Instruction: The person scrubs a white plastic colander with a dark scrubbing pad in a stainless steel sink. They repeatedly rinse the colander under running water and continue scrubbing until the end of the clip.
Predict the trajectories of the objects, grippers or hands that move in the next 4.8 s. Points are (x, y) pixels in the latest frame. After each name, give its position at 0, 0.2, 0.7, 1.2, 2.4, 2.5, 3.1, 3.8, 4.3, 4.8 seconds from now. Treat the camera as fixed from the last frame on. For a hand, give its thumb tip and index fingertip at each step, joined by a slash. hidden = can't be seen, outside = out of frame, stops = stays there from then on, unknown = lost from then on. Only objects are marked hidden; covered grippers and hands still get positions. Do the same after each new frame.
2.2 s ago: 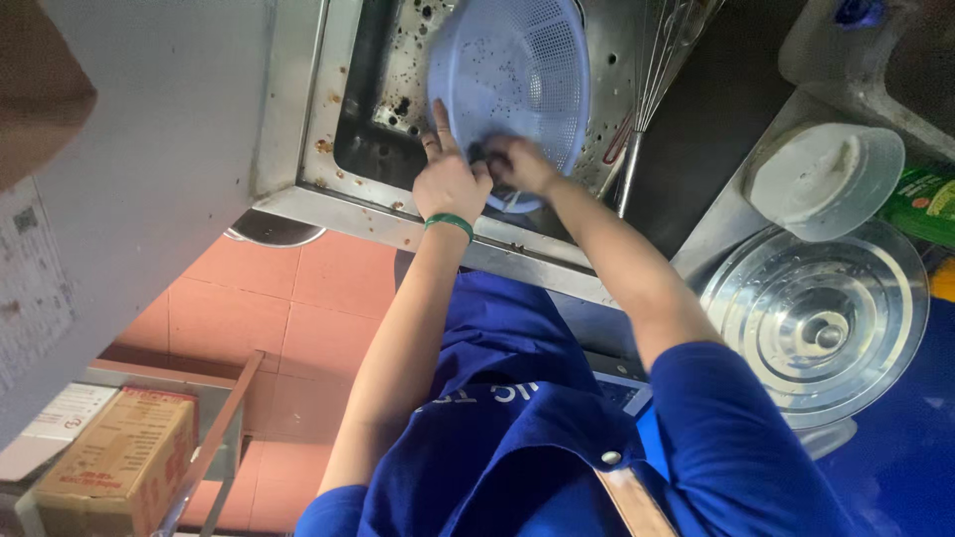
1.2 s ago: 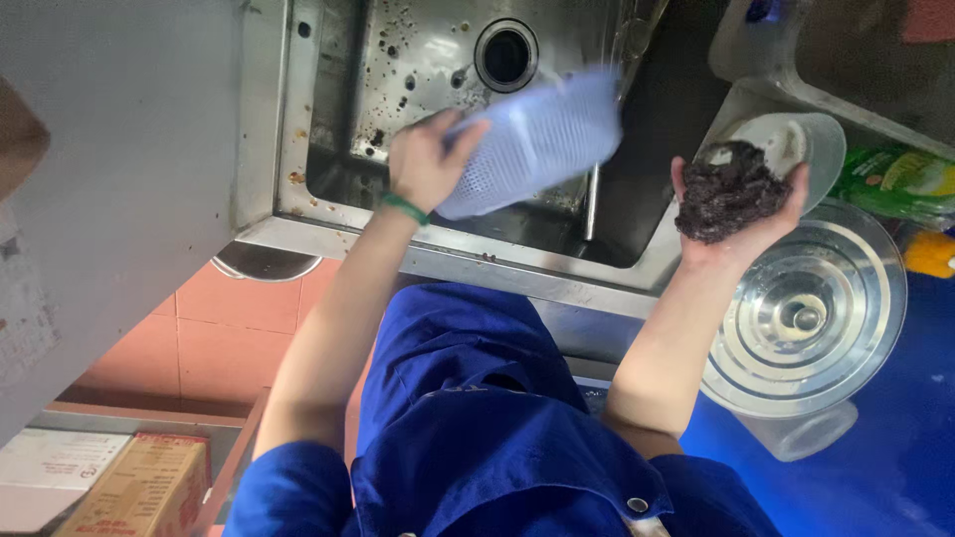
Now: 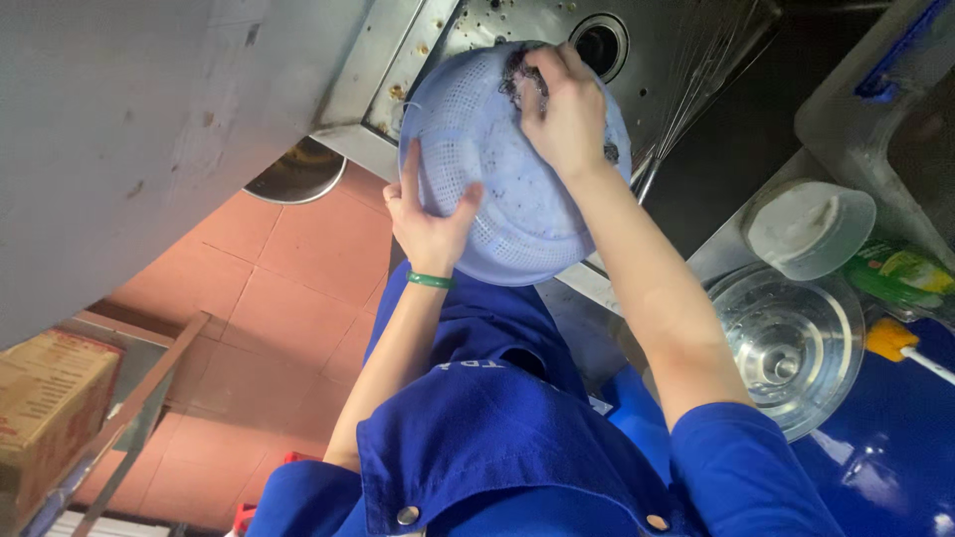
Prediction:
pale blue plastic colander: (513, 161) (519, 158) (510, 149) (516, 141) (518, 150) (524, 145) (530, 148) (528, 142) (520, 144) (515, 141)
dark scrubbing pad: (525, 78) (511, 138) (541, 69) (511, 127) (503, 137) (533, 185) (547, 199) (504, 159) (523, 132) (571, 64)
left hand: (476, 194)/(411, 146) (480, 195)/(412, 146) (474, 190)/(406, 143) (473, 190)/(406, 143) (474, 194)/(410, 141) (475, 195)/(410, 142) (475, 202)/(413, 147) (478, 197)/(411, 151) (477, 196)/(405, 157) (481, 202)/(399, 168)
right hand: (516, 104)/(518, 87) (508, 155)/(501, 137) (529, 106)/(524, 90) (512, 158)/(507, 141) (503, 190)/(495, 170) (525, 218)/(514, 199) (530, 232)/(522, 215) (496, 183)/(504, 161) (528, 144)/(533, 122) (558, 77)/(565, 54)

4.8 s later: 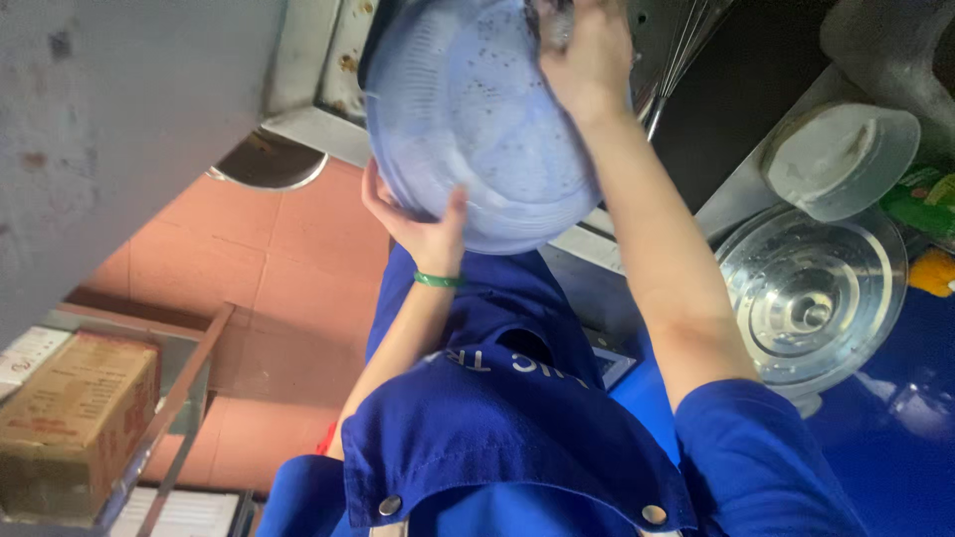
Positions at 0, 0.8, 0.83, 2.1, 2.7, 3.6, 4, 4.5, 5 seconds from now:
pale blue plastic colander: (492, 116) (527, 62) (532, 68) (567, 78) (600, 77) (569, 149) (585, 141) (583, 60) (560, 105)
dark scrubbing pad: (549, 18) (550, 96) (575, 58) (649, 103) (710, 85) (723, 73) (762, 34) outside outside
left hand: (462, 188)/(371, 159) (492, 167)/(499, 146) (494, 169)/(502, 149) (559, 222)/(553, 203) (607, 208)/(601, 188) (566, 246)/(554, 234) (558, 251)/(538, 244) (509, 205)/(506, 194) (415, 225)/(418, 164)
right hand: (537, 35)/(542, 7) (543, 141)/(558, 124) (554, 115)/(576, 97) (631, 109)/(668, 55) (704, 75)/(755, 16) (709, 72)/(734, 23) (759, 16)/outside outside outside

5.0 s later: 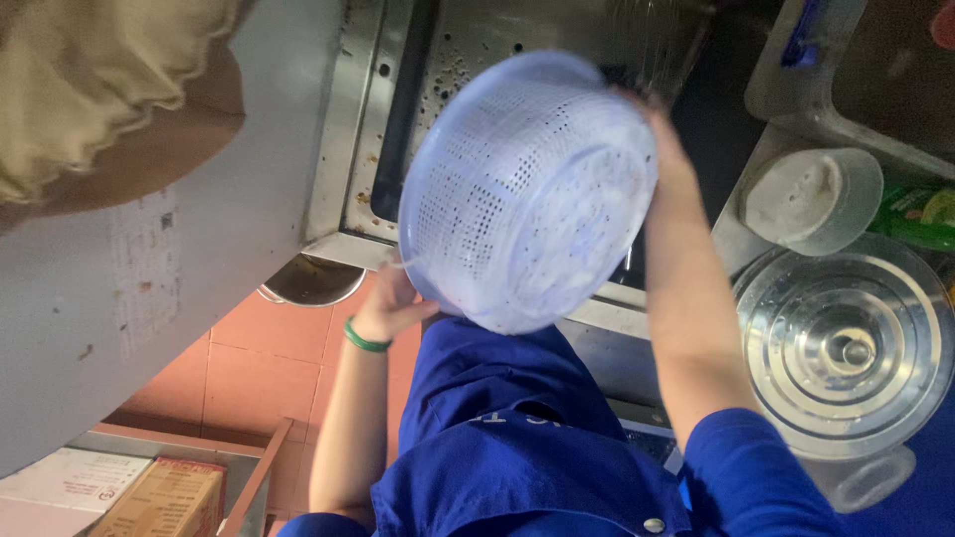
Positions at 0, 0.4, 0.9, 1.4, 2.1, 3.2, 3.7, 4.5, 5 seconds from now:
pale blue plastic colander: (528, 191) (533, 181) (530, 131) (496, 116) (531, 129) (523, 145) (557, 173) (508, 112) (528, 121)
dark scrubbing pad: (627, 81) (596, 57) (595, 107) (515, 143) (536, 156) (552, 123) (671, 111) (522, 165) (528, 187)
left hand: (423, 303)/(421, 255) (480, 203)/(481, 149) (479, 178)/(487, 181) (470, 160)/(484, 160) (493, 196)/(484, 218) (472, 210)/(464, 226) (443, 244)/(444, 213) (486, 163)/(501, 180) (480, 177)/(497, 195)
right hand: (623, 98)/(634, 86) (570, 118)/(594, 36) (590, 123)/(608, 88) (510, 171)/(515, 146) (519, 182)/(535, 149) (564, 131)/(579, 102) (652, 101)/(649, 88) (519, 188)/(516, 166) (506, 221)/(517, 182)

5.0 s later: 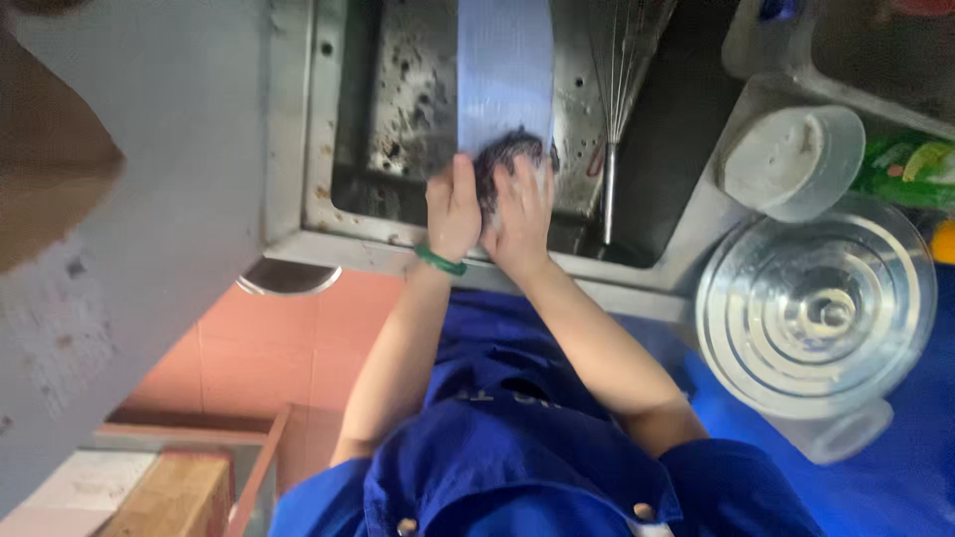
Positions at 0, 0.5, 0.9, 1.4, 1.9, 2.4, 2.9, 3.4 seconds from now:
pale blue plastic colander: (504, 87) (446, 113) (463, 106) (437, 118) (419, 120) (457, 160) (461, 145) (527, 98)
dark scrubbing pad: (507, 161) (492, 171) (476, 75) (526, 161) (495, 40) (503, 175) (460, 106) (716, 164)
left hand: (455, 153)/(477, 170) (418, 153)/(453, 154) (438, 156)/(463, 152) (400, 178)/(384, 158) (435, 200)/(409, 166) (399, 226)/(392, 199) (419, 216)/(397, 187) (536, 193)/(534, 186)
right hand: (486, 199)/(496, 157) (492, 195)/(497, 154) (475, 121)/(477, 82) (527, 165)/(537, 155) (479, 16)/(480, 11) (491, 215)/(486, 196) (461, 129)/(459, 100) (735, 151)/(730, 147)

